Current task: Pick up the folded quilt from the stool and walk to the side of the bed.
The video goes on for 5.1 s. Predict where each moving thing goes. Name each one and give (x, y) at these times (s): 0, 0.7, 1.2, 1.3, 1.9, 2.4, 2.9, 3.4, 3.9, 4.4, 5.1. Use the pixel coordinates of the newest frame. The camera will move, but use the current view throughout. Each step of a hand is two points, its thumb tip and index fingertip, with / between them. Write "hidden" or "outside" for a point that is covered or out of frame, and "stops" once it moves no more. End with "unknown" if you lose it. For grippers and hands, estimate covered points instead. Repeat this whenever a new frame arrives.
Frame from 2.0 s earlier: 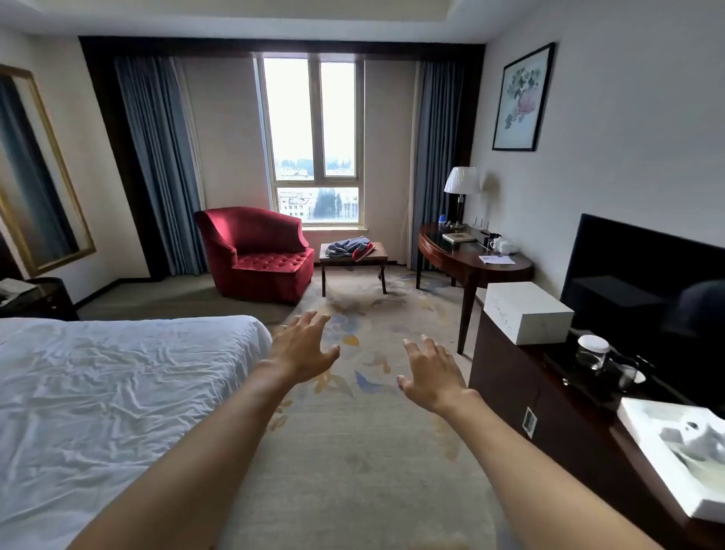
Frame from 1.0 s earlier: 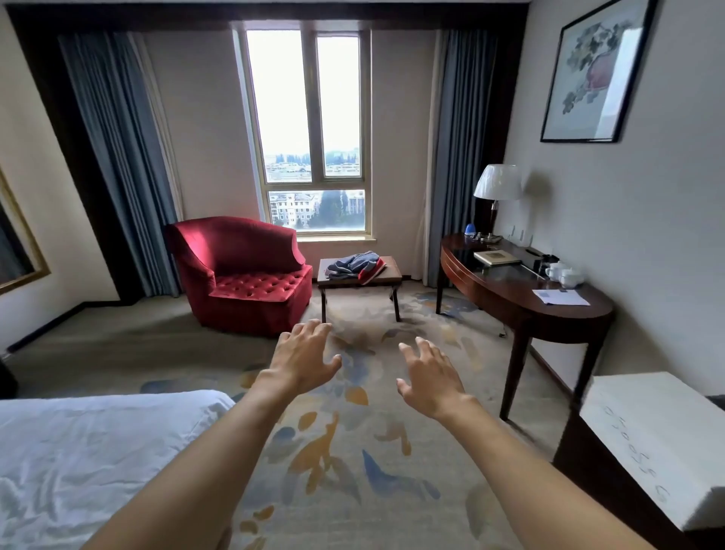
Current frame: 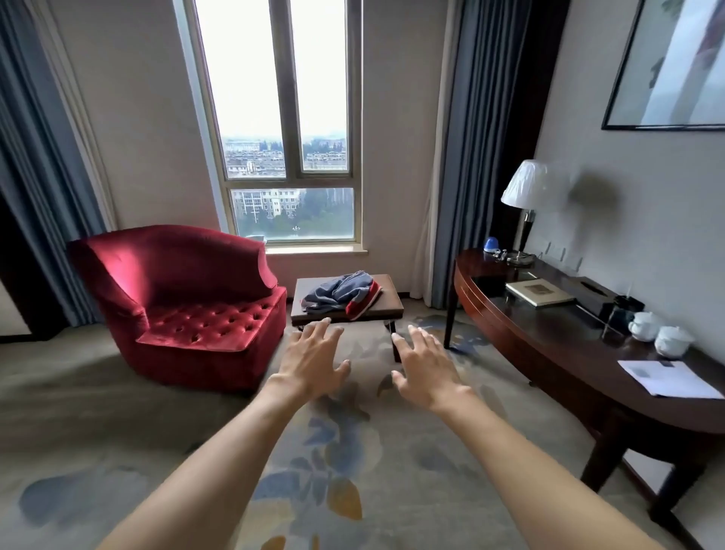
blue-gray and red quilt: (343, 294) (343, 294) (343, 294) (343, 294) (343, 294) (343, 294) (343, 294) (343, 294) (348, 294) (346, 287) (304, 260)
left hand: (350, 359)/(341, 321) (341, 272)/(334, 252) (342, 250)/(335, 236) (346, 248)/(340, 234) (356, 239)/(348, 229) (353, 239)/(346, 234) (353, 247)/(346, 243) (349, 275)/(339, 270) (343, 293)/(337, 286) (338, 286)/(338, 280) (296, 262)/(291, 253)
right hand: (391, 369)/(395, 328) (363, 279)/(362, 256) (362, 257)/(363, 239) (364, 255)/(364, 238) (375, 246)/(374, 235) (369, 248)/(368, 243) (370, 254)/(368, 251) (362, 274)/(355, 267) (359, 284)/(351, 280) (357, 278)/(354, 276) (309, 250)/(306, 248)

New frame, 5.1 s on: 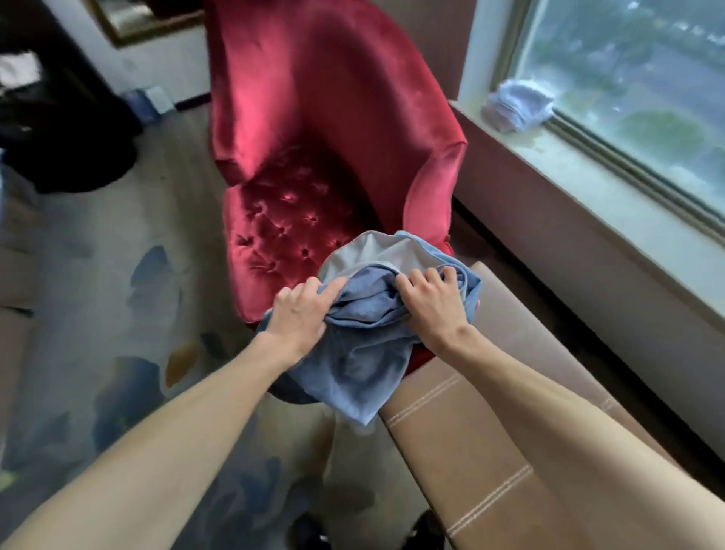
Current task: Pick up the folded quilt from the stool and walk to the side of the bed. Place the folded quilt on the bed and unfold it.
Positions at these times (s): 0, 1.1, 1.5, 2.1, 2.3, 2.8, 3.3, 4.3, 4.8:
blue-gray and red quilt: (365, 323) outside outside outside outside outside outside outside outside
left hand: (307, 324)/(334, 282) outside outside outside outside outside outside outside outside
right hand: (419, 304)/(412, 292) outside outside outside outside outside outside outside outside

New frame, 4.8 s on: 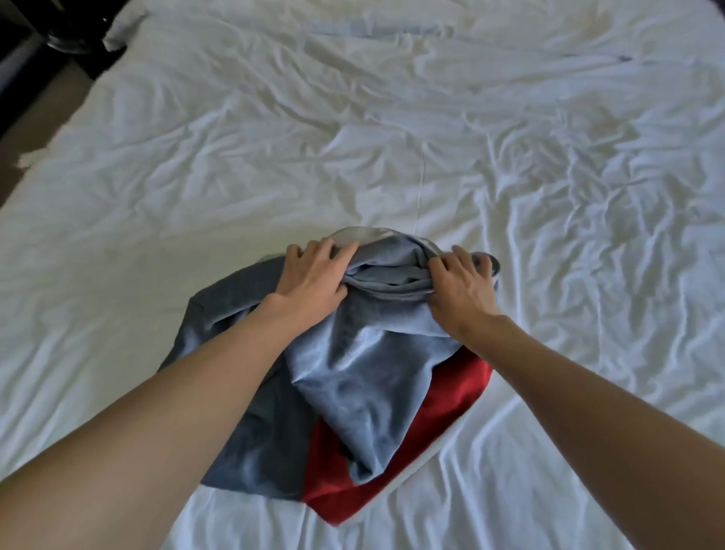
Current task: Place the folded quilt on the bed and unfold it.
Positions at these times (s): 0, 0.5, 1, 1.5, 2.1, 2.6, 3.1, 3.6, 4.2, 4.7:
blue-gray and red quilt: (346, 369) (340, 370) (317, 357) (341, 369) (428, 393) (439, 387) (398, 377) (359, 370) (345, 366) (248, 375)
left hand: (343, 279)/(354, 236) (350, 320)/(368, 285) (380, 375)/(397, 337) (459, 401)/(472, 356) (531, 440)/(536, 404) (566, 407)/(553, 400) (494, 332)/(489, 311) (319, 319)/(321, 281) (212, 317)/(241, 277) (67, 324)/(101, 277)
right hand: (438, 296)/(435, 272) (411, 391)/(408, 352) (436, 381)/(435, 377) (553, 393)/(545, 392) (647, 391)/(628, 387) (581, 441)/(605, 407) (553, 383)/(556, 345) (379, 329)/(383, 293) (365, 306)/(356, 298) (251, 319)/(235, 291)

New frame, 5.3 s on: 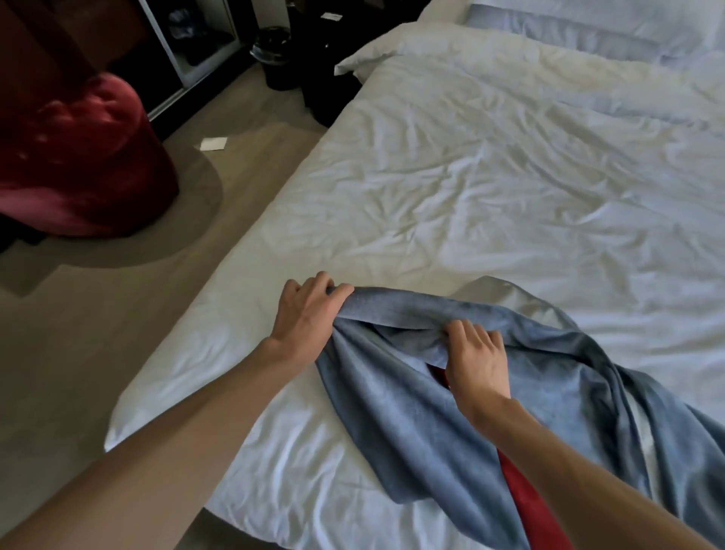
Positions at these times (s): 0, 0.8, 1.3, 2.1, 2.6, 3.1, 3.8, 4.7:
blue-gray and red quilt: (498, 420) (500, 402) (511, 391) (513, 378) (508, 391) (515, 397) (416, 348) (381, 346)
left hand: (309, 324)/(337, 303) (359, 354)/(364, 341) (391, 335)/(381, 307) (406, 357)/(401, 349) (410, 357)/(412, 343) (387, 358)/(382, 367) (289, 272)/(295, 275) (259, 300)/(254, 311)
right hand: (467, 370)/(454, 348) (410, 334)/(411, 334) (435, 318)/(432, 313) (424, 329)/(412, 294) (450, 346)/(454, 335) (454, 318)/(459, 321) (347, 283)/(345, 282) (334, 272)/(330, 278)

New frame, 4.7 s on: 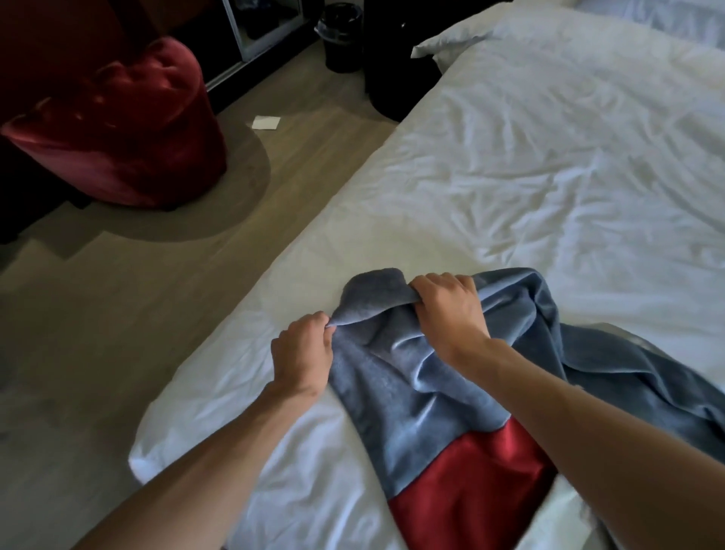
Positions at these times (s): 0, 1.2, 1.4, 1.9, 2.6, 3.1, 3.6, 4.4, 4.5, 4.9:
blue-gray and red quilt: (487, 408) (320, 323) (336, 315) (360, 334) (418, 353) (403, 355) (368, 353) (352, 353) (359, 357) (415, 383)
left hand: (328, 319)/(321, 334) (222, 216)/(221, 227) (239, 206)/(238, 219) (277, 249)/(278, 228) (288, 390)/(296, 340) (284, 398)/(298, 369) (202, 379)/(232, 357) (199, 349)/(218, 335) (211, 345)/(229, 332) (277, 330)/(293, 316)
right hand: (426, 299)/(424, 307) (308, 236)/(307, 247) (323, 230)/(318, 238) (326, 268)/(334, 247) (318, 411)/(323, 375) (330, 416)/(323, 411) (264, 375)/(267, 381) (228, 358)/(236, 354) (242, 355)/(249, 348) (331, 341)/(343, 337)

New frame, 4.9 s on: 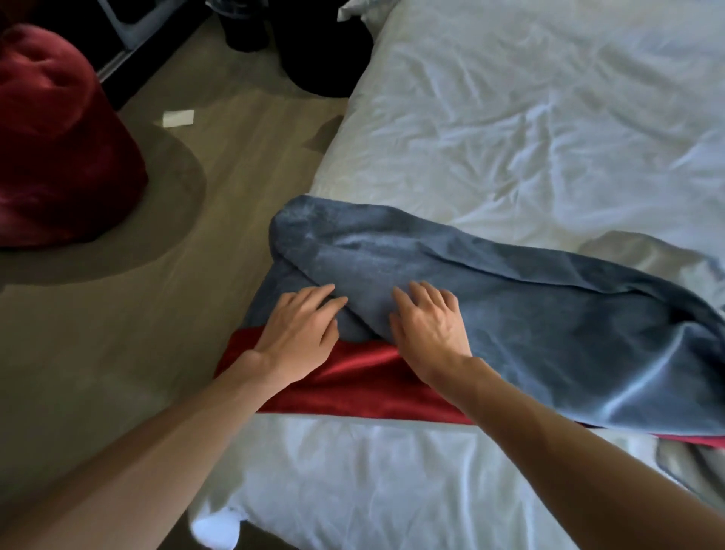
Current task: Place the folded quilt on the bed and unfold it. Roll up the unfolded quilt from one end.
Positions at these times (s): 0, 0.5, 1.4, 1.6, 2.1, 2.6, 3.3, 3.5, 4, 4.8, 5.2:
blue-gray and red quilt: (498, 329) (515, 337) (514, 322) (515, 317) (510, 293) (508, 310) (571, 333) (573, 338) (593, 360) outside outside
left hand: (331, 322)/(337, 304) (451, 293)/(450, 259) (487, 245)/(485, 217) (469, 226)/(474, 194) (466, 173)/(459, 181) (484, 220)/(485, 196) (542, 424)/(525, 395) (536, 438)/(528, 426) (522, 477)/(520, 458) outside outside
right hand: (398, 315)/(401, 310) (528, 320)/(527, 297) (547, 252)/(563, 229) (557, 250)/(554, 229) (601, 206)/(586, 206) (552, 243)/(555, 218) (594, 440)/(580, 410) (594, 455)/(589, 440) (587, 500)/(589, 494) outside outside

